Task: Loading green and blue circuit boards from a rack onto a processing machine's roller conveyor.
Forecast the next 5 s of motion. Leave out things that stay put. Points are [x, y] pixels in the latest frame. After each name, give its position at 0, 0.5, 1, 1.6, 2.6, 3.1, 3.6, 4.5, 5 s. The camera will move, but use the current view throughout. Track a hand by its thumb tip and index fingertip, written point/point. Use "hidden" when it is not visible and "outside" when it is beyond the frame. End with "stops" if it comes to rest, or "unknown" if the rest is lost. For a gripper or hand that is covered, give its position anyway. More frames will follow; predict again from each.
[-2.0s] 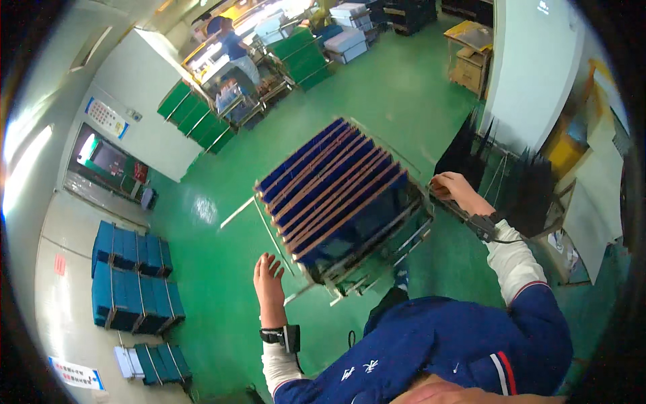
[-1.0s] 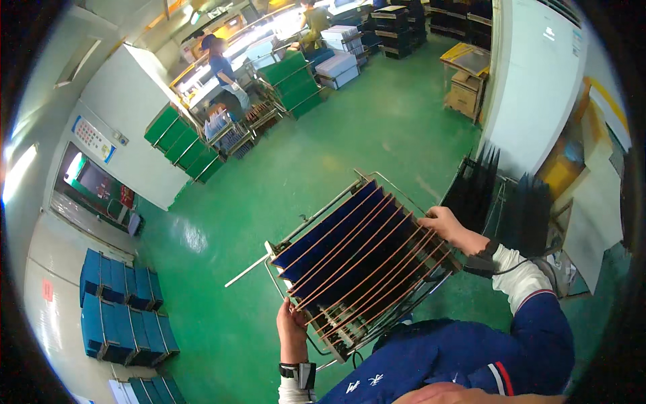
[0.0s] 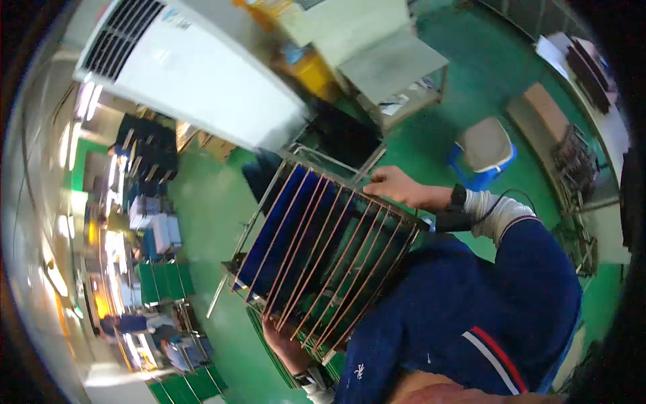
metal circuit board rack: [323, 258] [352, 199] [379, 155] [390, 102] [404, 78] stops
blue circuit board: [271, 224] [325, 141] [360, 98] [369, 45] [382, 47] [382, 47] [376, 57] outside outside
left hand: [264, 315]/[270, 314] [269, 224]/[274, 228] [295, 162]/[298, 169] [326, 103]/[329, 108] [359, 97]/[360, 100] [378, 173]/[380, 174] [408, 183]/[410, 183] [400, 157]/[401, 159] [419, 171]/[420, 173]
right hand: [365, 189]/[373, 189] [428, 161]/[433, 166] [451, 141]/[454, 149] [443, 70]/[446, 77] [438, 50]/[441, 50] [387, 49]/[388, 47] [386, 49]/[386, 47] outside outside

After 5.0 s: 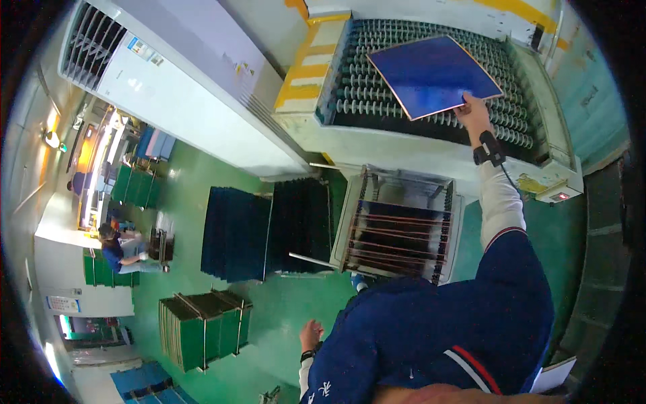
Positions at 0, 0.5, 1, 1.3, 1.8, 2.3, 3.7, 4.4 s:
blue circuit board: [434, 76] [378, 143] [304, 190] [273, 208] [317, 153] [395, 97] [395, 57] hidden
blue circuit board: [404, 212] [404, 212] [404, 212] [396, 209] [455, 139] [491, 108] [483, 65] [477, 66]
left hand: [311, 320]/[314, 320] [312, 236]/[324, 222] [276, 249]/[276, 236] [259, 267]/[257, 256] [287, 217]/[290, 203] [366, 127]/[369, 121] [398, 82]/[383, 68] [330, 207]/[327, 203]
right hand: [467, 93]/[464, 92] [440, 122]/[430, 123] [409, 202]/[406, 197] [418, 211]/[420, 206] [501, 152]/[500, 144] [530, 115]/[532, 111] [483, 98]/[489, 83] [430, 204]/[423, 192]

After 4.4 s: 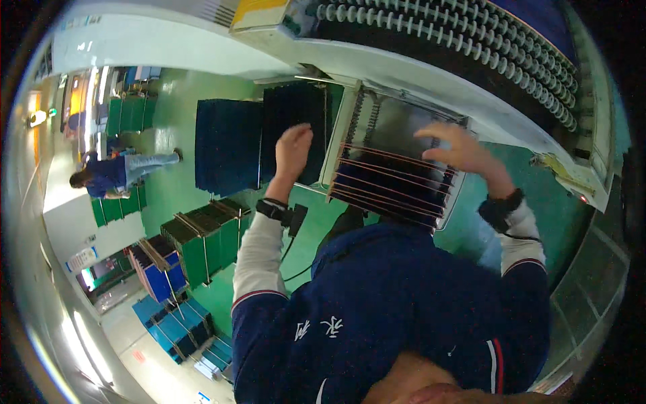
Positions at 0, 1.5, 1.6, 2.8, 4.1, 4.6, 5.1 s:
blue circuit board: [397, 157] [389, 147] [389, 148] [436, 85] [432, 54] [426, 3] outside
blue circuit board: hidden [373, 183] [372, 186] [451, 117] [550, 114] [557, 79] [562, 59]
left hand: [312, 135]/[309, 128] [351, 182]/[342, 178] [351, 182]/[343, 178] [353, 124]/[361, 129] [328, 83]/[333, 83] [354, 50]/[339, 32] [397, 39]/[383, 14]
right hand: [430, 152]/[424, 133] [434, 151]/[435, 145] [433, 151]/[435, 146] [494, 118]/[479, 112] [544, 134]/[536, 123] [556, 115]/[569, 107] [528, 85]/[545, 74]

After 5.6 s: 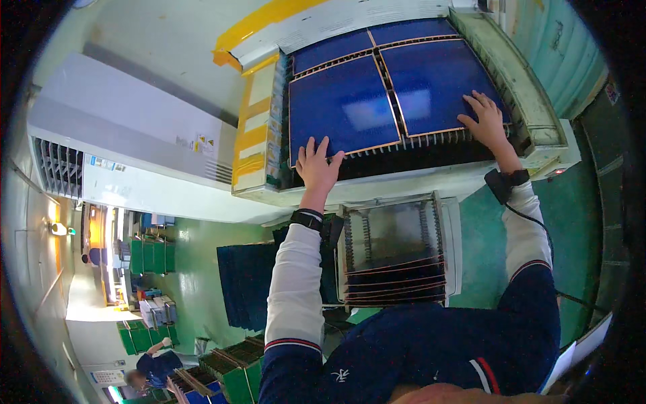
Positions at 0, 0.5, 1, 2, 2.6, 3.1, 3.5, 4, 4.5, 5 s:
blue circuit board: [340, 108] [343, 105] [336, 69] stops
blue circuit board: [440, 87] [431, 66] [421, 47] stops
blue circuit board: hidden hidden hidden [385, 274] [384, 267] [384, 266] [385, 264] [382, 259] [386, 180] [380, 198]
blue circuit board: hidden hidden hidden [382, 265] [382, 260] [383, 259] [383, 257] [380, 258] [384, 181] [378, 198]
left hand: [342, 155]/[325, 139] [344, 157]/[327, 140] [325, 261]/[318, 255] [358, 285]/[356, 282] [359, 280]/[351, 275] [365, 273]/[352, 265] [366, 273]/[352, 265] [367, 273]/[354, 265] [357, 251]/[355, 242] [350, 248]/[350, 244]

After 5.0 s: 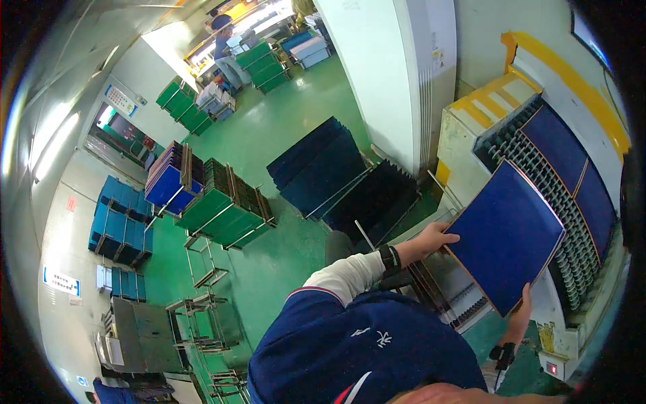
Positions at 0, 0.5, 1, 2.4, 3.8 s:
blue circuit board: [505, 237] [504, 226] [521, 214] [534, 190] [543, 165]
blue circuit board: [508, 236] [567, 253] [582, 271] [613, 265] [609, 257]
left hand: [456, 237]/[454, 235] [450, 224]/[452, 221] [456, 194]/[458, 195] [467, 171]/[467, 171] [425, 211]/[423, 218]
right hand: [529, 281]/[518, 275] [531, 292]/[524, 285] [552, 321]/[548, 315] [552, 313]/[546, 310] [561, 267]/[574, 263]

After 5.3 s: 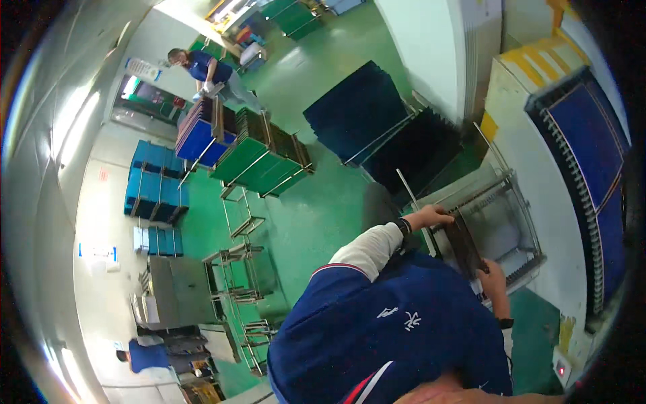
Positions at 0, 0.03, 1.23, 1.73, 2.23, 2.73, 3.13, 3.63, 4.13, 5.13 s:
pair of blue circuit boards: [466, 240] [466, 239] [466, 239] [466, 238] [467, 239] [467, 238] [468, 239] [474, 240] [526, 236] [557, 193]
left hand: [450, 218]/[445, 215] [450, 219]/[445, 215] [452, 219]/[446, 216] [451, 220]/[444, 218] [452, 219]/[446, 217] [452, 219]/[446, 217] [453, 219]/[447, 217] [452, 220]/[445, 220] [459, 211]/[453, 210] [505, 186]/[510, 190]
right hand: [477, 273]/[484, 260] [478, 272]/[484, 259] [478, 267]/[481, 260] [478, 267]/[482, 266] [479, 266]/[484, 264] [482, 267]/[484, 264] [483, 266]/[487, 266] [488, 272]/[496, 272] [550, 267]/[553, 265] [583, 232]/[576, 225]

